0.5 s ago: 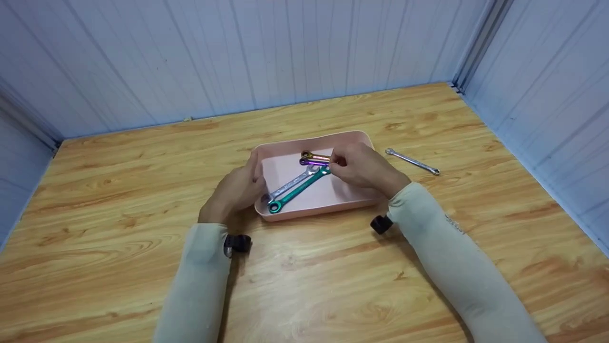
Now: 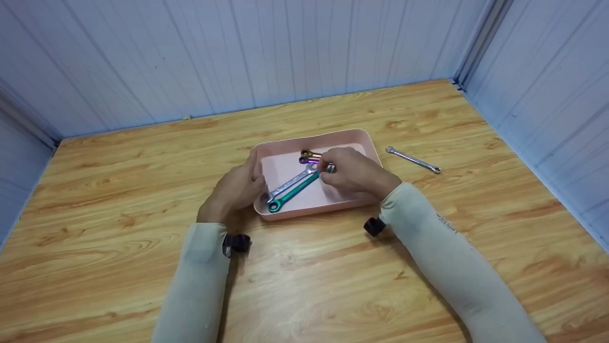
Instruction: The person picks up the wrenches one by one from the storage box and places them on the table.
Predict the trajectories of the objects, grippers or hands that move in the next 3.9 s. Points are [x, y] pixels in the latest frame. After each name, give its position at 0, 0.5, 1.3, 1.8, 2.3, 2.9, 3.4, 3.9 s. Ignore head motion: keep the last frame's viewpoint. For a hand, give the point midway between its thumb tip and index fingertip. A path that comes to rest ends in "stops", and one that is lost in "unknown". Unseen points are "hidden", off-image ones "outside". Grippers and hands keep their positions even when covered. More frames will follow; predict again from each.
green ratchet wrench: [300, 189] [299, 189] [311, 189] [311, 190] [313, 192] [313, 195] [314, 194] [320, 187]
right hand: [318, 175] [314, 180] [327, 183] [330, 183] [330, 190] [331, 194] [332, 193] [340, 189]

